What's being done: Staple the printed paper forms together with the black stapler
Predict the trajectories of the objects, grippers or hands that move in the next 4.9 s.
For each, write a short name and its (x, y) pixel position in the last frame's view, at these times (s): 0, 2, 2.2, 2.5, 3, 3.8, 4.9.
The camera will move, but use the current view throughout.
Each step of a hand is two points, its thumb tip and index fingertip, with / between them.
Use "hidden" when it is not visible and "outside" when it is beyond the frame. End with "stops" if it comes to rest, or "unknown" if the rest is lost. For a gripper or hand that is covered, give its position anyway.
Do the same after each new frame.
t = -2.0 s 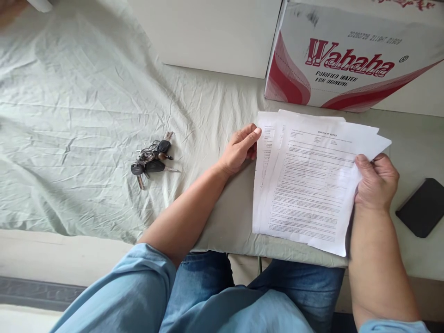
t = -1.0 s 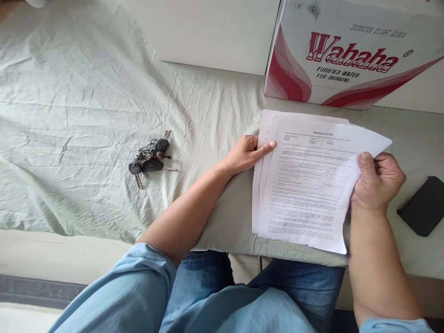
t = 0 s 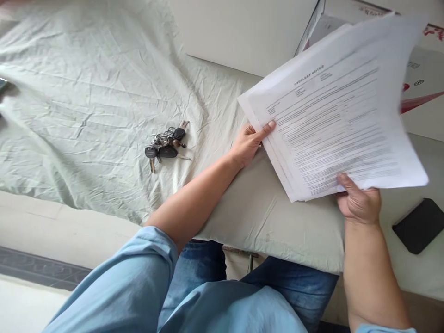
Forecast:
stack of printed paper forms: (333, 120) (320, 162) (314, 204) (296, 228) (301, 228) (303, 221) (307, 188)
right hand: (332, 176)/(351, 156) (374, 212)/(349, 186) outside/(372, 175) (325, 193)/(317, 180) (317, 179)/(320, 187) (322, 174)/(325, 180) (348, 169)/(348, 166)

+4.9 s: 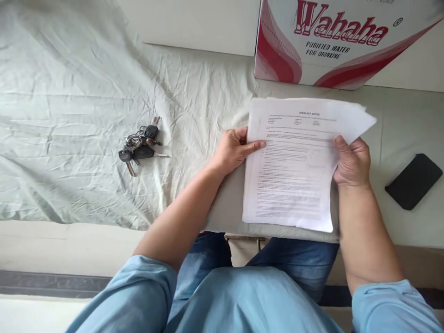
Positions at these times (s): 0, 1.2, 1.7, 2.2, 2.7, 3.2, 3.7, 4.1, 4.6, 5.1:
stack of printed paper forms: (294, 164) (296, 160) (295, 159) (294, 160) (290, 143) (308, 79) (317, 100) (310, 118) (321, 118) (295, 148)
right hand: (330, 136)/(333, 134) (334, 135)/(338, 135) (339, 132)/(342, 136) (337, 133)/(342, 138) (328, 144)/(323, 136) (352, 144)/(363, 129) (341, 151)/(367, 113) (320, 159)/(341, 131) (310, 155)/(322, 137) (316, 202)/(310, 194)

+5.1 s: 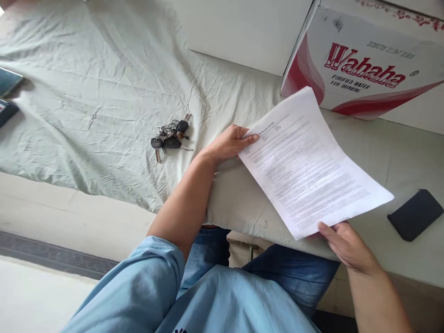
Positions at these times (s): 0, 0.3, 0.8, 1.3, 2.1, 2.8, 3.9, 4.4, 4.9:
stack of printed paper forms: (309, 164) (293, 216) (295, 214) (297, 213) (307, 216) hidden (308, 194) (306, 185) (304, 189)
black stapler: hidden (291, 137) (291, 137) (291, 137) (291, 137) (293, 137) (306, 126) stops
left hand: (267, 139)/(250, 151) (275, 175)/(257, 176) (268, 162)/(268, 165) (268, 156)/(266, 160) (271, 155)/(277, 141) (267, 154)/(287, 148) (282, 164)/(265, 166) (288, 151)/(264, 159) (290, 149)/(258, 157)
right hand: (321, 217)/(315, 209) (359, 197)/(345, 177) (311, 168)/(309, 171) (318, 166)/(319, 172) (325, 168)/(329, 173) unknown

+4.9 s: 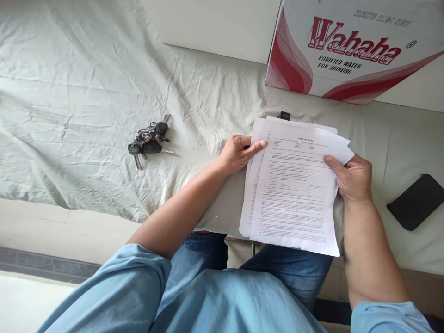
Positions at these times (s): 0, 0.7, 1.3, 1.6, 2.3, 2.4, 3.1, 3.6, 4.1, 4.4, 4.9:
stack of printed paper forms: (297, 185) (298, 184) (297, 177) (293, 181) (311, 102) (328, 96) (329, 143) (306, 132) (289, 204) (302, 180) (301, 172)
left hand: (275, 144)/(245, 155) (275, 144)/(250, 157) (276, 148)/(263, 154) (278, 154)/(265, 158) (252, 123)/(257, 117) (253, 134)/(252, 117) (251, 144)/(244, 136) (253, 140)/(247, 144) (262, 179)/(247, 180) (267, 154)/(260, 146) (279, 169)/(249, 168)
right hand: (322, 157)/(326, 155) (329, 155)/(333, 152) (345, 150)/(350, 155) (340, 154)/(344, 151) (336, 162)/(349, 140) (382, 170)/(393, 143) (369, 161)/(368, 138) (358, 164)/(345, 146) (312, 188)/(305, 171) (326, 160)/(328, 157) (336, 152)/(332, 154)

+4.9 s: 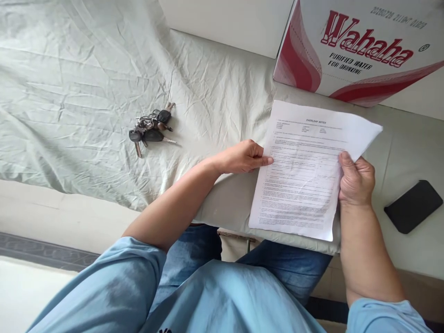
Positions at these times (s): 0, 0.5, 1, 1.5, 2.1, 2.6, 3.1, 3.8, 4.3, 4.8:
stack of printed paper forms: (304, 169) (280, 206) (287, 210) (294, 215) (301, 214) (294, 210) (297, 207) (293, 206) (293, 207) (305, 193)
black stapler: (285, 127) (285, 127) (285, 127) (285, 127) (285, 127) (285, 127) (285, 127) (286, 128) (285, 127) (291, 118)
left hand: (282, 165)/(251, 162) (269, 156)/(262, 158) (260, 148)/(263, 144) (265, 147)/(271, 138) (262, 146)/(271, 133) (267, 144)/(270, 145) (261, 146)/(267, 146) (258, 140)/(281, 135) (257, 144)/(281, 139) (282, 128)/(265, 157)
right hand: (340, 152)/(335, 154) (314, 162)/(317, 167) (319, 159)/(323, 162) (321, 161)/(326, 164) (325, 158)/(333, 161) (321, 162)/(329, 159) (328, 152)/(330, 158) (328, 157)/(326, 159) (322, 160)/(323, 159) (350, 150)/(352, 153)

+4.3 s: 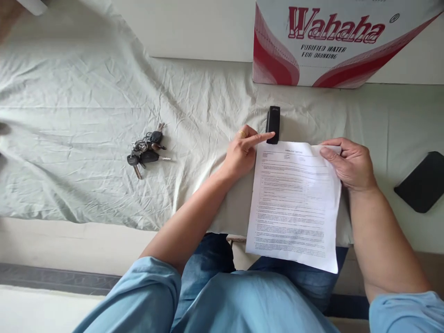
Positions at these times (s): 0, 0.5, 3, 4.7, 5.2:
stack of printed paper forms: (296, 203) (303, 187) (300, 166) (306, 112) (302, 120)
black stapler: (273, 125) (273, 116) hidden hidden hidden
left hand: (249, 147)/(272, 137) (265, 127)/(257, 158) (258, 126)/(259, 146) (235, 129)/(234, 124) (246, 143)/(240, 131)
right hand: (315, 150)/(318, 149) (340, 136)/(346, 138) (345, 134)/(351, 139) (331, 163)/(343, 146) unknown

